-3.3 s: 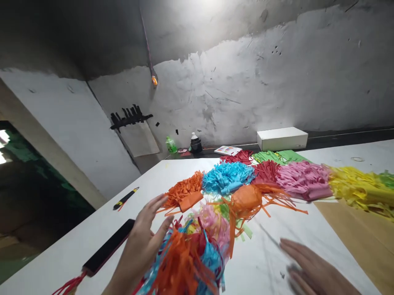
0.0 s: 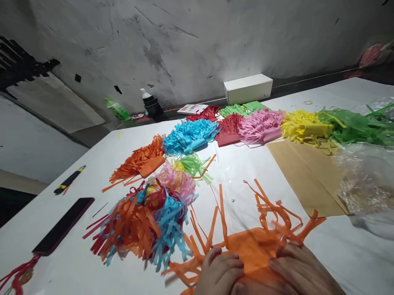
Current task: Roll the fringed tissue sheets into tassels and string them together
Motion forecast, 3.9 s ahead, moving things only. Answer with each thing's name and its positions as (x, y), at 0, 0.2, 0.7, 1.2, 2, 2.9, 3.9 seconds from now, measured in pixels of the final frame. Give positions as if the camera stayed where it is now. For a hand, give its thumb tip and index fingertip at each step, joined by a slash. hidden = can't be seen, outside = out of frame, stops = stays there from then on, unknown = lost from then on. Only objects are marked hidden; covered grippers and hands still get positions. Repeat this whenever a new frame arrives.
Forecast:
orange fringed tissue sheet: (255, 252) (251, 249) (252, 247) (250, 252) (245, 251) (254, 256) (261, 262)
left hand: (239, 283)/(244, 276) (230, 254)/(236, 258) (229, 240)/(232, 253) (247, 271)/(253, 267) (230, 253)/(238, 258) (232, 253)/(237, 261) (242, 260)/(246, 268)

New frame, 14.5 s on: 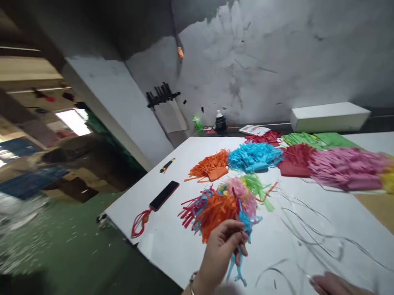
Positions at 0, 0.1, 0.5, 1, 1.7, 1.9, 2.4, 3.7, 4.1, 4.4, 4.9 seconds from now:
orange fringed tissue sheet: (217, 212) (217, 212) (217, 212) (217, 212) (217, 212) (217, 212) (217, 212) (217, 212) (228, 219) (215, 220) (200, 202)
thin white ribbon: hidden hidden (359, 248) (363, 248) (365, 250) (367, 250) (359, 255) hidden (360, 251) (360, 245) (334, 232)
thin dark red needle: hidden hidden outside outside outside outside outside hidden hidden (288, 225) hidden
bunch of blue, red and orange tassels: (212, 215) (212, 215) (212, 215) (212, 215) (212, 215) (212, 215) (212, 215) (212, 215) (225, 225) (216, 217) (207, 212)
pink tissue tassel: (241, 194) (241, 194) (241, 194) (241, 194) (241, 194) (241, 194) (241, 194) (241, 194) (241, 194) (241, 194) (235, 210)
yellow tissue tassel: (256, 183) (256, 183) (256, 183) (256, 183) (256, 183) (256, 183) (256, 183) (256, 183) (256, 183) (251, 185) (243, 186)
left hand: (237, 225)/(236, 222) (260, 242)/(257, 238) outside outside outside outside (280, 268)/(281, 266) (310, 246)/(313, 237) (236, 206)/(232, 197) (234, 225)/(241, 203) (203, 203)/(205, 189)

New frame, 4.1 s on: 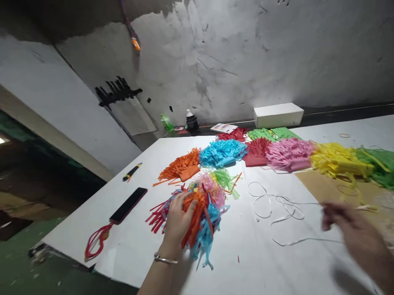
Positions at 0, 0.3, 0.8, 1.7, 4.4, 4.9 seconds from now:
orange fringed tissue sheet: (195, 215) (180, 219) (163, 204) (141, 215) stops
thin white ribbon: (280, 210) (281, 206) (272, 202) (280, 209) hidden (285, 206)
bunch of blue, red and orange tassels: (188, 221) (177, 215) (169, 212) (161, 213) stops
pink tissue tassel: (212, 191) (212, 191) (199, 204) (203, 212) (231, 220) (231, 220)
yellow tissue tassel: (213, 178) (211, 179) (207, 182) (219, 211) (275, 263) (271, 265)
light green tissue tassel: (223, 179) (223, 179) (223, 179) (223, 179) (275, 291) outside
left hand: (196, 200)/(194, 194) (199, 218)/(204, 197) (165, 206)/(168, 192) (225, 236)/(227, 238) (284, 268)/(276, 265) (287, 273)/(286, 270)
right hand: (328, 206)/(321, 206) (245, 208)/(243, 214) (206, 194)/(211, 194) (236, 213)/(237, 213) unknown

